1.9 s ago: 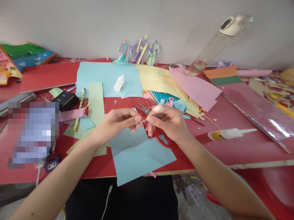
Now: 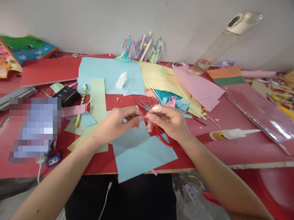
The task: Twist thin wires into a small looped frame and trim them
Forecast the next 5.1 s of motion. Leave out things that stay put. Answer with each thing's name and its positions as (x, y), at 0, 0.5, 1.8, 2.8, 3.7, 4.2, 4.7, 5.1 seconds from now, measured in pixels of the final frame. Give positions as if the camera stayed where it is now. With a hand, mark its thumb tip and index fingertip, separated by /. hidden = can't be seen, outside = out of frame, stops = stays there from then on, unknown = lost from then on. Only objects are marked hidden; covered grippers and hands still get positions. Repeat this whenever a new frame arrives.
thin silver wire frame: (145, 118) (148, 118) (144, 116) (143, 117) (146, 114) (145, 115) (142, 107) (141, 106)
left hand: (144, 118)/(143, 123) (145, 118)/(142, 126) (142, 120)/(142, 120) (141, 121)/(141, 121) (144, 119)/(145, 118) (147, 116)/(143, 118) (140, 107)/(141, 108) (138, 104)/(137, 109)
right hand: (148, 116)/(147, 119) (147, 122)/(147, 109) (145, 118)/(146, 117) (143, 119)/(145, 119) (147, 114)/(147, 121) (142, 121)/(145, 127) (166, 119)/(167, 118) (166, 129)/(165, 121)

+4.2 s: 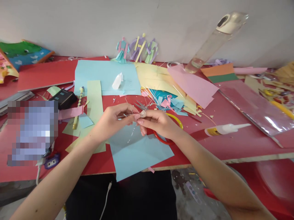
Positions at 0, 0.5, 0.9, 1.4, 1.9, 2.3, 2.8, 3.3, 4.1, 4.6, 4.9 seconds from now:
thin silver wire frame: (140, 115) (136, 107) (135, 106) (132, 102) (136, 108) (138, 109) (138, 110) (137, 110) (135, 108) (143, 115) (152, 127)
red and yellow handled scissors: (154, 119) (154, 119) (156, 118) (169, 117) (174, 134) (170, 137) (170, 138) (171, 141) (170, 138) (189, 138) (196, 124)
left hand: (141, 116)/(138, 118) (134, 107)/(135, 108) (132, 105)/(131, 109) (128, 101)/(128, 104) (133, 106)/(132, 108) (135, 110)/(134, 110) (135, 109)/(134, 112) (136, 109)/(133, 113) (133, 106)/(131, 109) (139, 117)/(139, 117) (144, 131)/(148, 135)
right hand: (138, 121)/(141, 126) (162, 118)/(162, 117) (162, 127)/(161, 120) (164, 125)/(168, 110) (170, 142)/(173, 129) (168, 143)/(169, 132) (167, 145)/(168, 133) (166, 148)/(169, 141) (163, 154)/(169, 138) (178, 141)/(178, 138) (171, 130)/(177, 122)

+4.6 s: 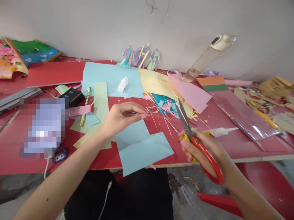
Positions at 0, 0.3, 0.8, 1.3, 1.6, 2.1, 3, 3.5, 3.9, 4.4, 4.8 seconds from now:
thin silver wire frame: (150, 114) (158, 125) (160, 127) (155, 121) (148, 115) stops
red and yellow handled scissors: (190, 134) (195, 121) (181, 116) (178, 114) (178, 130) (181, 131) (182, 128) (183, 128) (182, 127) (183, 127) (185, 129)
left hand: (146, 115)/(146, 116) (151, 128)/(155, 131) (156, 132)/(162, 128) (157, 120)/(159, 122) (150, 113)/(151, 117) (149, 114)/(151, 115) (149, 115)/(148, 116) (148, 115)/(146, 116) (147, 115)/(146, 116) (147, 115)/(146, 115) (149, 114)/(145, 112)
right hand: (179, 139)/(179, 137) (174, 128)/(179, 122) (162, 124)/(166, 119) (158, 119)/(161, 114) (162, 134)/(169, 129) (173, 133)/(181, 125) (181, 130)/(188, 122) (187, 129)/(189, 123) (186, 131)/(185, 121) (185, 130)/(189, 122) (181, 131)/(189, 123)

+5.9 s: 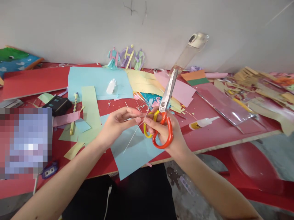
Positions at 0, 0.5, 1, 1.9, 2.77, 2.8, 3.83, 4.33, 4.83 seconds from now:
thin silver wire frame: (143, 119) (145, 124) (145, 129) (143, 134) (145, 134) (145, 134) (136, 124) (135, 122) (135, 121)
red and yellow handled scissors: (162, 111) (159, 111) (157, 116) (154, 118) (158, 122) (159, 123) (172, 131) (173, 129) (172, 128)
left hand: (143, 119)/(140, 116) (146, 126)/(149, 117) (143, 120)/(143, 123) (146, 133)/(143, 134) (144, 129)/(141, 131) (143, 128)/(140, 130) (137, 120)/(133, 126) (136, 119)/(132, 124) (135, 119)/(132, 124)
right hand: (145, 118)/(152, 114) (146, 121)/(148, 115) (147, 132)/(148, 125) (143, 138)/(146, 126) (146, 131)/(152, 128) (147, 132)/(154, 128) (177, 133)/(174, 128) (180, 128)/(173, 127) unknown

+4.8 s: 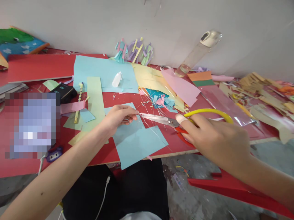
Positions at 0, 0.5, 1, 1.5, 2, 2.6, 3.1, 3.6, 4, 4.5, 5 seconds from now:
thin silver wire frame: (140, 114) (139, 114) (140, 113) (141, 113) (144, 114) (148, 117) (147, 119) (148, 121) (149, 120) (149, 117) (147, 117)
red and yellow handled scissors: (176, 124) (175, 123) (175, 124) (175, 123) (177, 125) (178, 119) (163, 113) (163, 111) (164, 111) (157, 111) (148, 116)
left hand: (140, 112)/(136, 117) (139, 111)/(136, 116) (140, 110)/(137, 115) (141, 110)/(138, 115) (144, 112)/(140, 116) (146, 116)/(142, 120) (146, 117)/(142, 121) (150, 118)/(142, 122) (153, 117)/(148, 120) (149, 115)/(148, 118) (147, 112)/(148, 110)

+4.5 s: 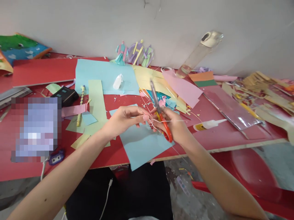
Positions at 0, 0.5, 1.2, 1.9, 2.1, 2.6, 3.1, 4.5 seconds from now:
thin silver wire frame: (151, 119) (149, 119) (146, 120) (139, 112) (139, 112) (138, 116) (143, 115) (143, 104)
red and yellow handled scissors: (159, 113) (150, 118) (146, 116) stops
long light green paper strip: (97, 108) (97, 108) (97, 108) (97, 108) (102, 107) (105, 108) (107, 107) (111, 103)
left hand: (151, 117)/(150, 120) (149, 114)/(150, 112) (150, 118)/(147, 116) (138, 112)/(137, 113) (137, 114)/(136, 117) (136, 119)/(137, 122) (131, 101)/(132, 104) (143, 104)/(143, 101)
right hand: (149, 121)/(152, 114) (148, 123)/(141, 117) (147, 122)/(145, 121) (139, 110)/(138, 113) (140, 111)/(138, 112) (140, 117)/(139, 121) (145, 110)/(146, 114) (147, 104)/(147, 105)

